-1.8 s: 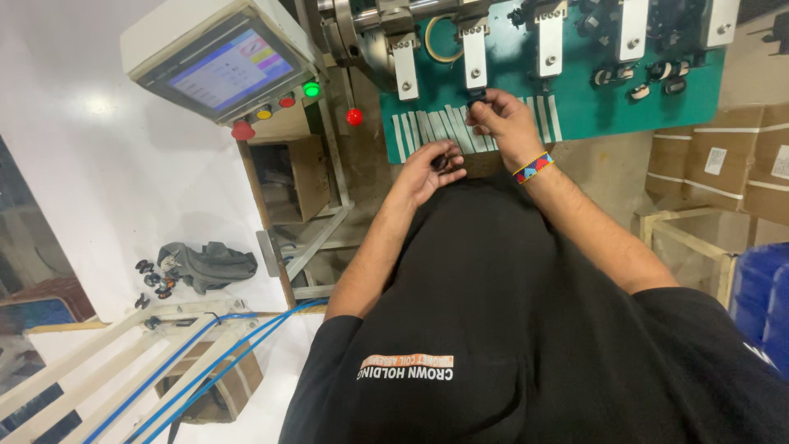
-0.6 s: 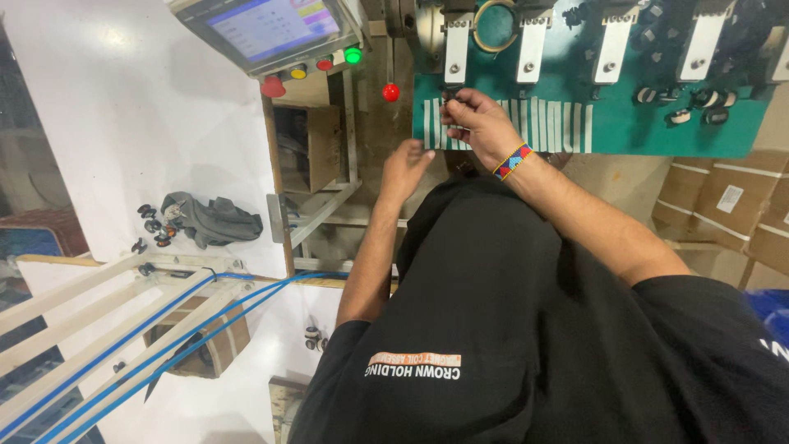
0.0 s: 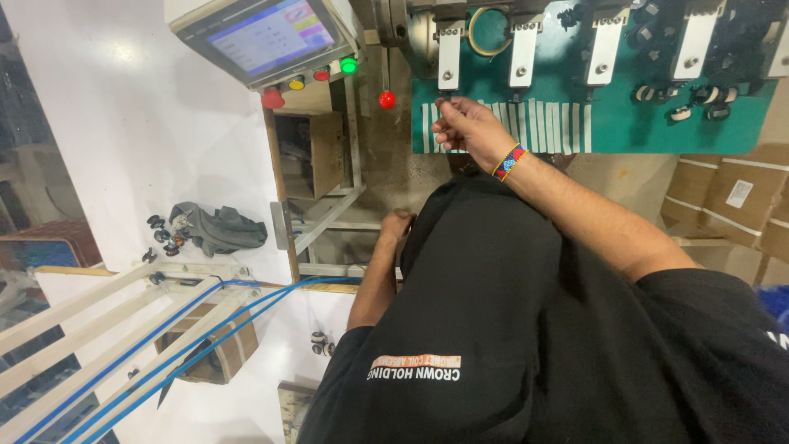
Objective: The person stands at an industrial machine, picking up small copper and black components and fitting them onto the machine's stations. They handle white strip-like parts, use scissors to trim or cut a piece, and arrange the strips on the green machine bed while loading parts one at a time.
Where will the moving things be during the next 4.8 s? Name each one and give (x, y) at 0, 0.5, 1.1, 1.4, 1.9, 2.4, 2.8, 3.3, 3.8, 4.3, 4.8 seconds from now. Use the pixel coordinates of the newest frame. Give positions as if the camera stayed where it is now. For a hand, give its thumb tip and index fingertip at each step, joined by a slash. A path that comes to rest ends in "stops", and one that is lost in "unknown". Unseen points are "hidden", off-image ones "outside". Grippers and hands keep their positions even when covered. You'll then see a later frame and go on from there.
bunch of taped black coils: (685, 100) (685, 100) (701, 99) (704, 93) (689, 93) (688, 94) (681, 92) (665, 100) (498, 168) (379, 309) (345, 331)
left hand: (424, 206)/(418, 218) (441, 193)/(438, 192) (489, 177)/(483, 178) (501, 198)/(493, 200) (511, 221)/(506, 220) (510, 223)/(503, 225) (507, 225)/(500, 224) (488, 225)/(486, 226) (449, 258)/(446, 259) (436, 272)/(434, 265) (374, 254)/(367, 241)
right hand: (446, 109)/(438, 109) (583, 130)/(601, 105) (635, 99)/(651, 85) (666, 115)/(678, 92) (659, 119)/(673, 89) (664, 117)/(669, 85) (660, 110)/(673, 90) (641, 98)/(646, 87) (482, 185)/(480, 170) (387, 319)/(373, 313) (372, 251)/(349, 241)

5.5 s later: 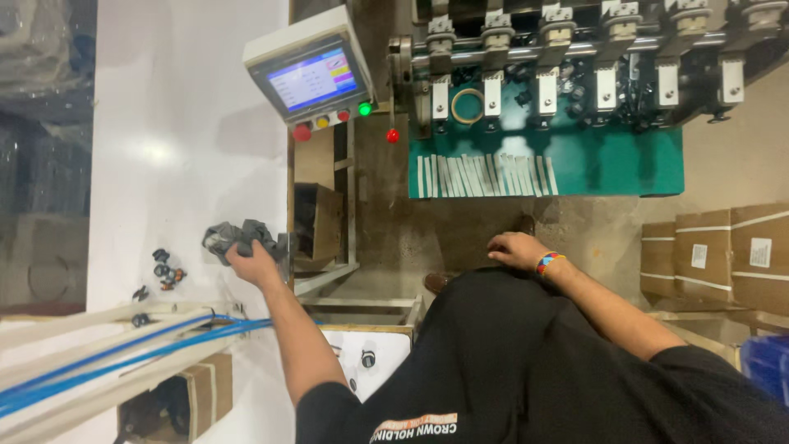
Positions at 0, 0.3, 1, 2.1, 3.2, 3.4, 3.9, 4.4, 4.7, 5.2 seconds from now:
grey cloth rag: (244, 239) (397, 209) (406, 241) (241, 262) stops
roll of white tape: (467, 106) (467, 106) (467, 106) (467, 106) (565, 216) (583, 225) (590, 231) (582, 225) (583, 233) (581, 233)
left hand: (251, 230)/(227, 233) (397, 229)/(368, 218) (408, 237)/(391, 229) (423, 301)/(410, 290) (583, 212)/(572, 202) (609, 201)/(600, 191) (614, 170)/(608, 159) (604, 172)/(600, 161) (600, 177)/(597, 150) (601, 162)/(588, 154)
right hand: (486, 255)/(486, 246) (415, 216)/(410, 211) (408, 239)/(414, 240) (480, 139)/(489, 125) (574, 221)/(574, 217) (602, 216)/(591, 230) (606, 200)/(590, 220) (591, 198)/(582, 219) (587, 210)/(584, 224) (591, 216)/(582, 227)

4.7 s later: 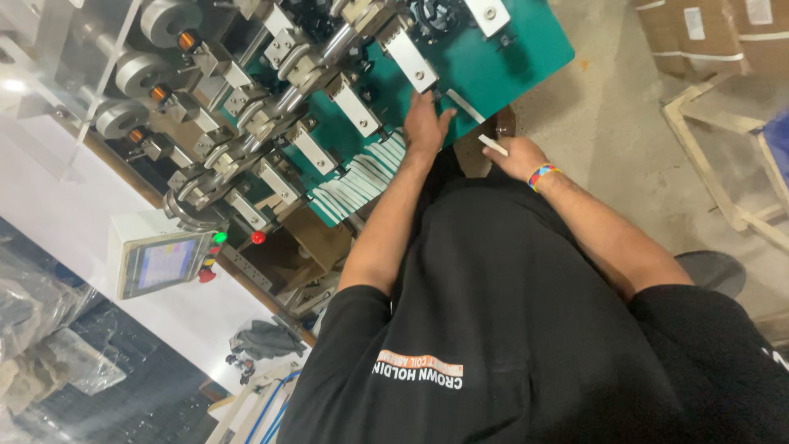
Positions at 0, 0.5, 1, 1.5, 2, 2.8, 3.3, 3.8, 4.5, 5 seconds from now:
roll of white tape: (494, 146) (493, 150) (489, 149) (488, 134) (495, 149) (482, 145) (485, 155) (469, 152) (475, 154) (468, 158)
white tape strip: hidden hidden (471, 135) (463, 115) stops
white tape strip: hidden hidden hidden hidden hidden hidden hidden (456, 140) (446, 125) (444, 123)
left hand: (461, 101)/(439, 74) (452, 82)/(433, 82) (476, 122)/(459, 117) (459, 99)/(447, 91) (463, 107)/(435, 78) (452, 100)/(436, 93) (452, 109)/(428, 84) (457, 120)/(445, 119) (445, 112)/(423, 90) (461, 139)/(446, 136)
right hand: (473, 141)/(484, 146) (479, 146)/(482, 154) (469, 145)/(476, 151) (473, 118)/(474, 136) (474, 150)/(485, 150) (466, 125)/(464, 144) (466, 148)/(473, 160) (458, 150)/(462, 160) (457, 147)/(469, 158) (452, 161)/(460, 160)

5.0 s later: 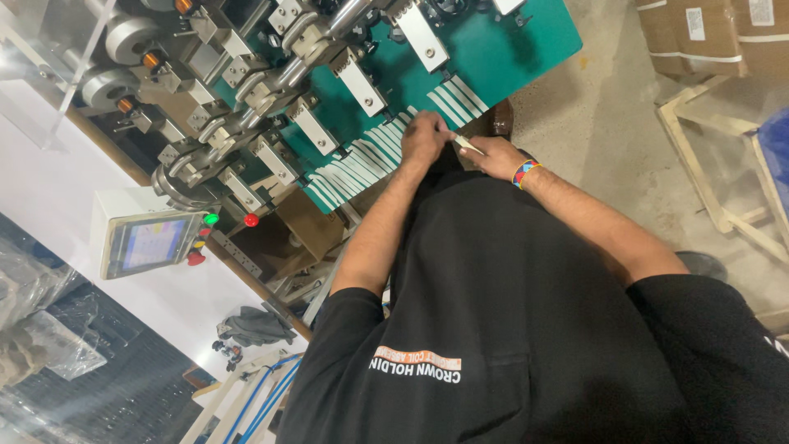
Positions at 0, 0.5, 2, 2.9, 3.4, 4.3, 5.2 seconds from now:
roll of white tape: (469, 146) (467, 136) (456, 159) (447, 151) (556, 146) (284, 182) (284, 182)
white tape strip: (452, 136) (445, 119) (432, 116) stops
white tape strip: hidden hidden (443, 140) (431, 123) (423, 120) stops
left hand: (461, 127)/(446, 123) (438, 95)/(425, 92) (451, 130)/(435, 127) (424, 97)/(410, 78) (422, 143)/(408, 132) (442, 224)/(445, 223) (440, 205)/(438, 203)
right hand: (452, 148)/(459, 148) (449, 122)/(455, 145) (443, 155)/(450, 151) (438, 133)/(446, 156) (543, 132)/(554, 146) (396, 181)/(379, 164) (591, 158)/(593, 149)

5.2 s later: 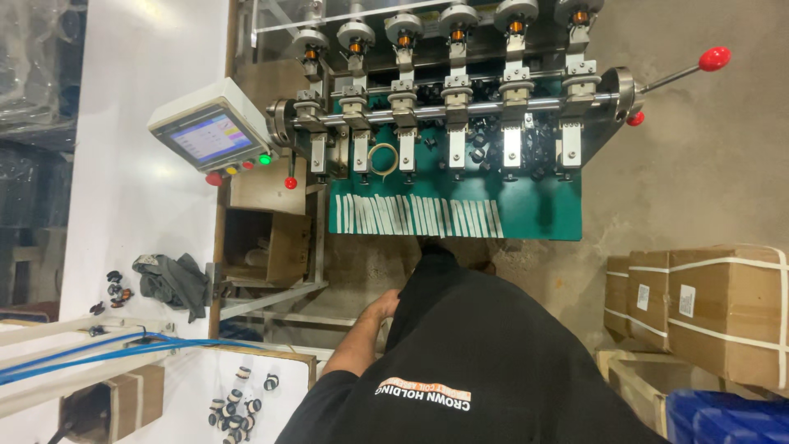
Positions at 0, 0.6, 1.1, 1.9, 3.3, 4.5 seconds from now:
left hand: (423, 293)/(419, 294) (404, 275)/(396, 276) (410, 272)/(402, 274) (415, 276)/(404, 278) (413, 275)/(405, 277) (411, 264)/(406, 268)
right hand: (547, 339)/(549, 336) (533, 315)/(531, 308) (525, 303)/(522, 292) (524, 302)/(522, 292) (521, 305)/(521, 296) (507, 303)/(510, 295)

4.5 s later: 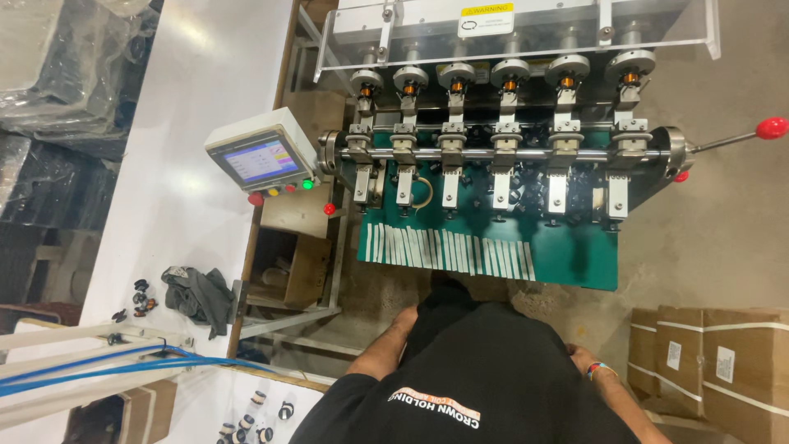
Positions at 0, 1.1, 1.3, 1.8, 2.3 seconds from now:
left hand: (438, 300)/(431, 304) (403, 275)/(405, 284) stops
right hand: (535, 350)/(537, 342) (524, 300)/(529, 286) (528, 304)/(534, 294) (511, 305)/(524, 302) (509, 306)/(522, 303)

